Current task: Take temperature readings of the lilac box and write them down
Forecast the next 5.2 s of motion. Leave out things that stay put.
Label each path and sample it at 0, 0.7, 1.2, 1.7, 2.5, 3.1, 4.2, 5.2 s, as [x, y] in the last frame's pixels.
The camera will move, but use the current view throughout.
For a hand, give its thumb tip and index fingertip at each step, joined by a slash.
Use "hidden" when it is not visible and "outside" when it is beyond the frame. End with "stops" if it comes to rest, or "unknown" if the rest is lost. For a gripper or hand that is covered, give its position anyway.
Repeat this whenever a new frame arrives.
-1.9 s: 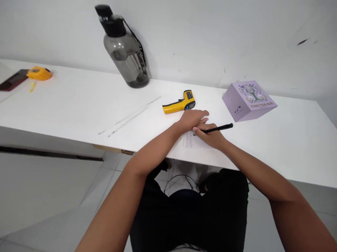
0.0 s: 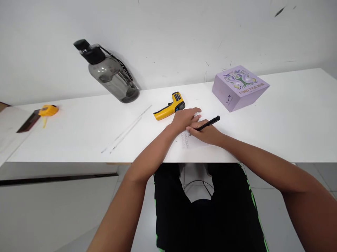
yellow infrared thermometer: [173, 107] [173, 107] [173, 107] [173, 105] [171, 94] [176, 90] [198, 102] [200, 105]
lilac tea box: [240, 88] [240, 88] [240, 88] [240, 88] [233, 86] [234, 86] [224, 80] [218, 84]
black pen: [205, 125] [208, 124] [220, 132] [191, 135] stops
left hand: [199, 116]/[200, 113] [199, 115]/[201, 113] [196, 112]/[198, 109] [181, 113]/[170, 107] [177, 96]/[170, 100] [177, 90]/[181, 99] [201, 115]/[197, 107] [201, 118]/[199, 108]
right hand: [188, 128]/[196, 134] [188, 128]/[195, 135] [200, 119]/[196, 116] [206, 111]/[198, 105] [227, 96]/[252, 71] [238, 87]/[259, 77] [251, 81]/[221, 82] [245, 80]/[215, 85]

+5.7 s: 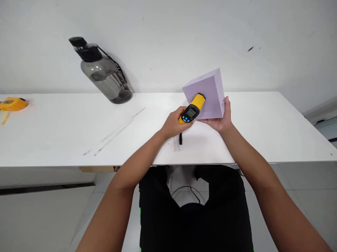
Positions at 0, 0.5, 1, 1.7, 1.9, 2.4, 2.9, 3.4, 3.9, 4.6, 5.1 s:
yellow infrared thermometer: [191, 110] [190, 109] [190, 110] [178, 109] [177, 109] stops
lilac tea box: [206, 94] [206, 94] [207, 98] [202, 97] stops
left hand: [193, 122]/[191, 113] [193, 120]/[191, 114] [196, 120]/[191, 117] [183, 108]/[186, 109] [181, 108]/[185, 110] stops
right hand: [227, 95]/[206, 96] [226, 95]/[207, 97] [225, 97]/[208, 96] [217, 100]/[207, 98] stops

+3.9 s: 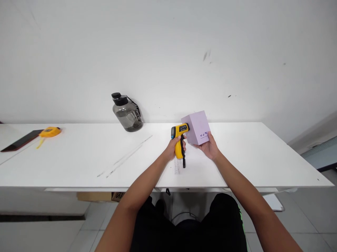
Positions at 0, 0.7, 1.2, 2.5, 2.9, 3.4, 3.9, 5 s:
yellow infrared thermometer: [179, 137] [178, 137] [177, 138] [167, 132] [168, 134] stops
lilac tea box: [196, 127] [196, 128] [196, 128] [226, 131] stops
black pen: [184, 162] [184, 162] [184, 162] [184, 162] [184, 162] [188, 158] [186, 152] [194, 157]
left hand: [181, 136]/[185, 138] [181, 137]/[184, 138] [180, 137]/[184, 139] [173, 136]/[163, 133] [174, 139]/[166, 137] [175, 140]/[168, 136] [182, 150]/[175, 133] unknown
right hand: [208, 131]/[200, 129] [208, 131]/[199, 129] [208, 131]/[199, 129] [220, 132]/[237, 131] [216, 134]/[229, 128] [192, 151]/[185, 151] [193, 148]/[192, 149] [184, 153]/[183, 155]

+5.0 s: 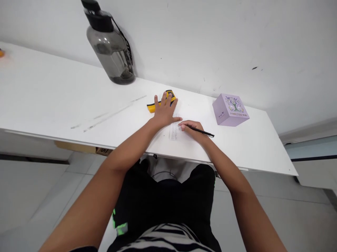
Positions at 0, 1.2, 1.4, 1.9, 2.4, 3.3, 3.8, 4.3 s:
black pen: [199, 131] [197, 124] [196, 125] [196, 124] [196, 125] [196, 124] [196, 123] [189, 132]
right hand: [182, 124]/[180, 126] [179, 123]/[182, 132] [180, 123]/[182, 132] [179, 124]/[182, 133] [180, 122]/[182, 132] [181, 122]/[183, 131] [181, 123]/[182, 132] [183, 122]/[180, 118]

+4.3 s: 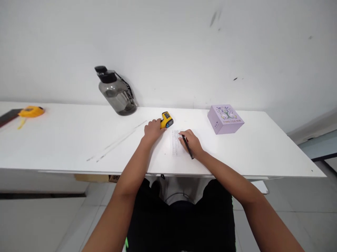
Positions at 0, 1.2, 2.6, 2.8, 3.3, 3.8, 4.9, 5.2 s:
yellow infrared thermometer: [165, 122] [162, 111] [181, 118] [183, 121] [181, 122] stops
lilac tea box: [225, 119] [218, 111] [199, 110] stops
black pen: [187, 146] [158, 136] stops
left hand: [165, 128]/[161, 121] [168, 113]/[167, 113] [182, 130]/[179, 128] [182, 130]/[179, 128] [182, 130]/[179, 127] stops
right hand: [180, 137]/[178, 134] [208, 120]/[231, 109] [213, 117]/[201, 119] stops

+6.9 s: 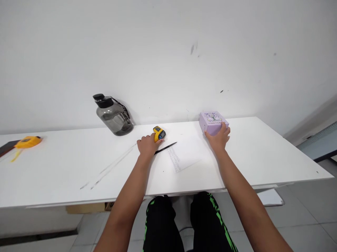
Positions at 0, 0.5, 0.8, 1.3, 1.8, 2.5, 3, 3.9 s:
yellow infrared thermometer: [157, 135] [153, 140] stops
black pen: [165, 148] [172, 146] [171, 142] [181, 141] [199, 148] [195, 146] stops
left hand: [163, 138]/[155, 136] [170, 144]/[167, 139] [171, 143]/[170, 145] [182, 144]/[182, 143] [181, 150]/[181, 146] stops
right hand: [205, 132]/[222, 123] [206, 132]/[221, 121] [205, 131]/[218, 121] [186, 146]/[182, 136] [186, 143]/[185, 144] [181, 147]/[185, 153] stops

